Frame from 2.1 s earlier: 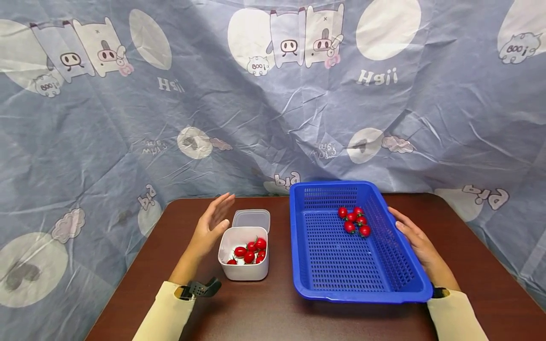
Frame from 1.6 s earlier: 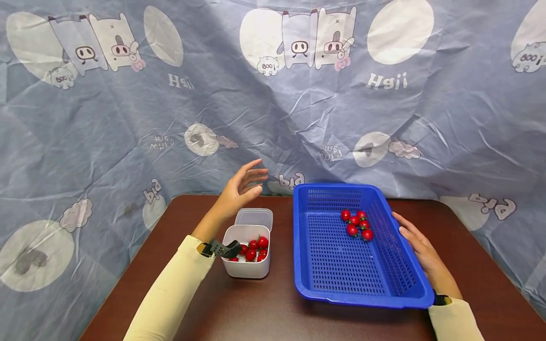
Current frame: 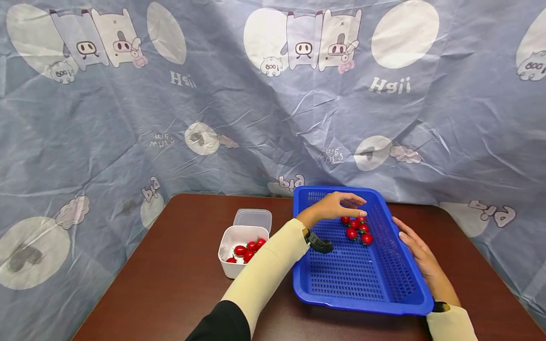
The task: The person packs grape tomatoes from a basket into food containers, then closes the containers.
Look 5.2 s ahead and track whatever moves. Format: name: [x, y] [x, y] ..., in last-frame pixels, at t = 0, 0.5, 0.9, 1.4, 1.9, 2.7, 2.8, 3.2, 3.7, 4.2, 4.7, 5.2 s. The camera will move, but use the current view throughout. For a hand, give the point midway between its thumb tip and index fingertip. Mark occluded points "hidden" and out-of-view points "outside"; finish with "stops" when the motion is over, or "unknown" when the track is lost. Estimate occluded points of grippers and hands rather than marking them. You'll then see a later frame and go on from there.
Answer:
red grape tomato: [352, 234] [352, 234] [352, 234] [353, 242] [354, 244] [366, 226] [362, 221] [320, 211] [272, 222] [253, 235] [251, 244] [253, 247]
left hand: [372, 209] [373, 221] [370, 234] [361, 242] [361, 246] [373, 230] [371, 225] [329, 216] [281, 225] [262, 238] [260, 247] [257, 246]

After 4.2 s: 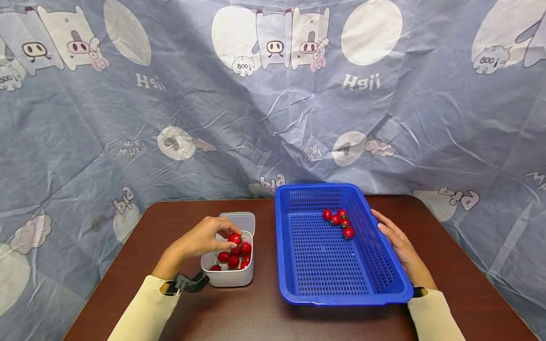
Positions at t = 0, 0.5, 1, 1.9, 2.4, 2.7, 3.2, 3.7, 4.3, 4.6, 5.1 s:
red grape tomato: [235, 240] [233, 248] [236, 251] [236, 251] [236, 251] hidden hidden hidden hidden hidden hidden
left hand: [244, 242] [242, 251] [240, 251] [245, 244] [263, 224] [279, 211] [314, 206] [340, 203] [357, 216] [358, 221] [354, 229]

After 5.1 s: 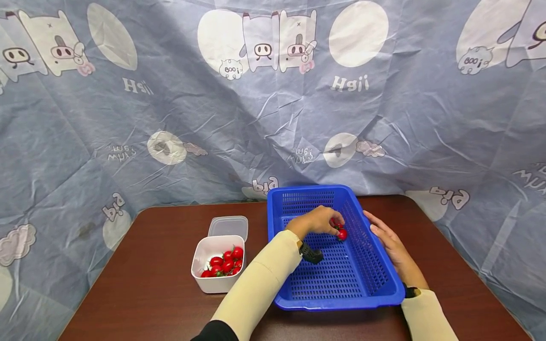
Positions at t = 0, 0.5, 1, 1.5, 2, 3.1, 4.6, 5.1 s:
red grape tomato: [342, 234] [342, 234] [339, 241] [338, 242] [337, 236] [287, 199] [224, 242] [224, 256]
left hand: [347, 230] [346, 237] [346, 242] [346, 244] [344, 238] [295, 201] [232, 245] [230, 248]

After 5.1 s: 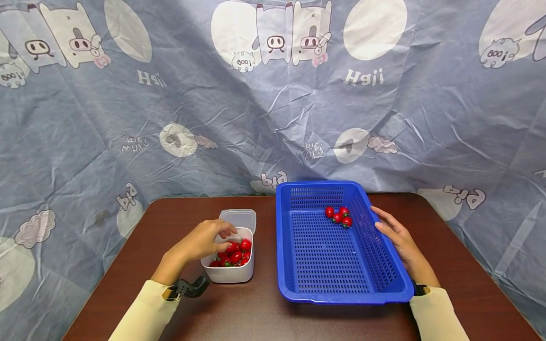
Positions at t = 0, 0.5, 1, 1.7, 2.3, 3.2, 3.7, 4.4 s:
left hand: [239, 240] [240, 240] [254, 227] [292, 202] [328, 187] [343, 201] [344, 207] [338, 215]

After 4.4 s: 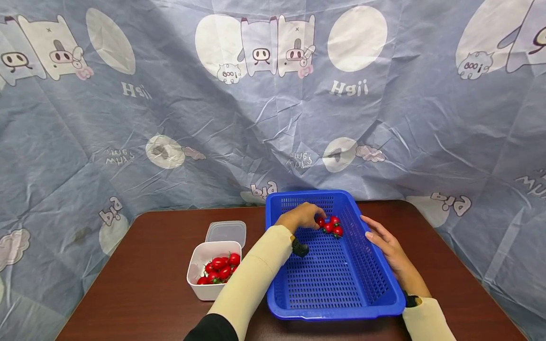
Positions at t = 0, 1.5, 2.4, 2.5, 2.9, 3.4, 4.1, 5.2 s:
red grape tomato: [321, 224] [321, 226] [304, 211] [295, 210] [251, 220] [225, 250] [216, 263] [217, 264]
left hand: [329, 224] [329, 231] [314, 216] [306, 214] [263, 222] [237, 253] [238, 263] [255, 237]

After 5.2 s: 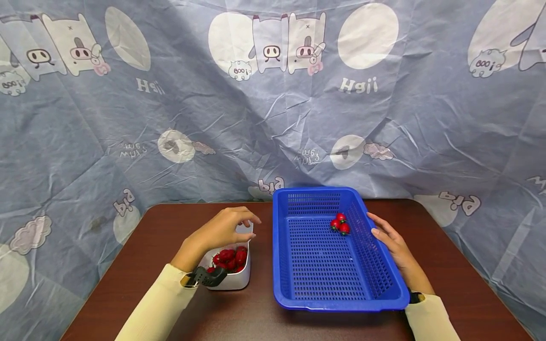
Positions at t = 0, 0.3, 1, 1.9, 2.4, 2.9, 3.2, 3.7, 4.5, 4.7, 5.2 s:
red grape tomato: [335, 224] [335, 224] [335, 224] [335, 224] [335, 224] [336, 227] [335, 229] [334, 229] [327, 222] [320, 217] [285, 210]
left hand: [263, 230] [282, 215] [328, 198] [348, 216] [345, 224] [343, 230] [343, 233] [340, 233] [334, 226] [328, 221] [293, 215]

